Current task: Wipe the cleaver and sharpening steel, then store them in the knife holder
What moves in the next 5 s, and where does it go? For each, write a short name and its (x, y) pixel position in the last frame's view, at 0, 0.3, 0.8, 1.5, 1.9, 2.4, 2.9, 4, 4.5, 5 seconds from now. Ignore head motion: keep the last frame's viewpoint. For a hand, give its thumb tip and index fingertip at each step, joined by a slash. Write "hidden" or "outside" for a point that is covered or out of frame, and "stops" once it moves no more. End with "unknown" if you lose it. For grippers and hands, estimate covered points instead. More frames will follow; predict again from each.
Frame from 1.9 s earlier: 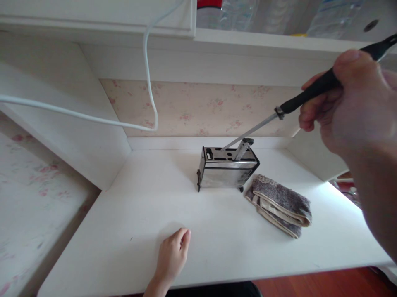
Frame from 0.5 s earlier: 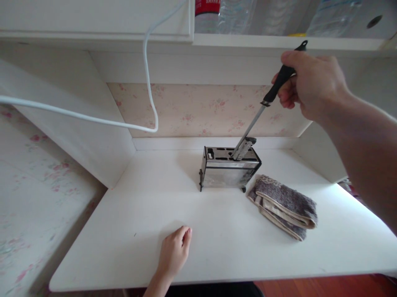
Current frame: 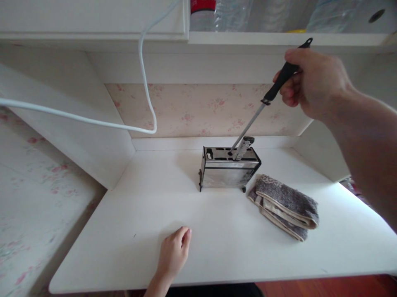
black-handled sharpening steel: (268, 98) (267, 98) (260, 104) (232, 146) (232, 149) (232, 149) (232, 149) (267, 126) stops
steel and black knife holder: (228, 169) (228, 169) (228, 169) (228, 169) (228, 169) (228, 169) (228, 169) (262, 147) (258, 150) (258, 150)
metal-handled cleaver: (243, 150) (243, 150) (243, 150) (243, 150) (243, 150) (243, 150) (243, 150) (274, 127) (275, 130) (275, 130)
left hand: (189, 232)/(189, 239) (190, 232)/(189, 240) (189, 232)/(189, 239) (189, 232)/(189, 241) (190, 232)/(191, 239) (192, 189)/(194, 183) (207, 163)/(207, 155) (253, 141)/(252, 133) (242, 142)/(244, 140) (266, 190)/(265, 189)
right hand: (288, 56)/(281, 75) (284, 57)/(277, 78) (270, 68)/(268, 85) (231, 135)/(236, 135) (229, 136)/(234, 137) (277, 152)/(272, 155) (260, 167)/(254, 161) (292, 134)/(287, 135) (295, 146)/(294, 145) (299, 201)/(303, 201)

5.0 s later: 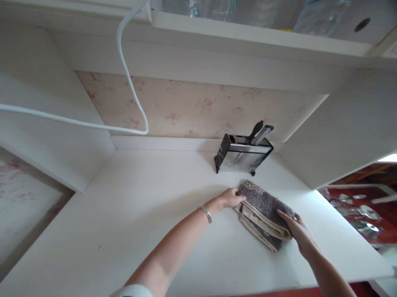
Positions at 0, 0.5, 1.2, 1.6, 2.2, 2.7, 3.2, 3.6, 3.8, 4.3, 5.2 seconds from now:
folded gray-brown towel: (264, 214) (233, 219) (142, 181) (134, 179) (139, 184) (122, 213) (117, 225) (118, 225) (138, 226) (149, 226) (235, 209)
left hand: (246, 198)/(246, 196) (229, 215)/(224, 201) (132, 180)/(131, 174) (124, 177)/(121, 172) (127, 182)/(125, 174) (106, 208)/(104, 200) (97, 219)/(93, 214) (99, 222)/(95, 217) (116, 225)/(117, 215) (127, 225)/(119, 213) (169, 226)/(173, 221)
right hand: (277, 210)/(281, 209) (244, 211)/(242, 206) (198, 213)/(197, 207) (197, 212)/(194, 211) (195, 214)/(191, 213) (195, 215)/(191, 215) (194, 216)/(191, 216) (194, 216)/(191, 216) (194, 215)/(191, 216) (194, 216)/(191, 215) (249, 204)/(254, 195)

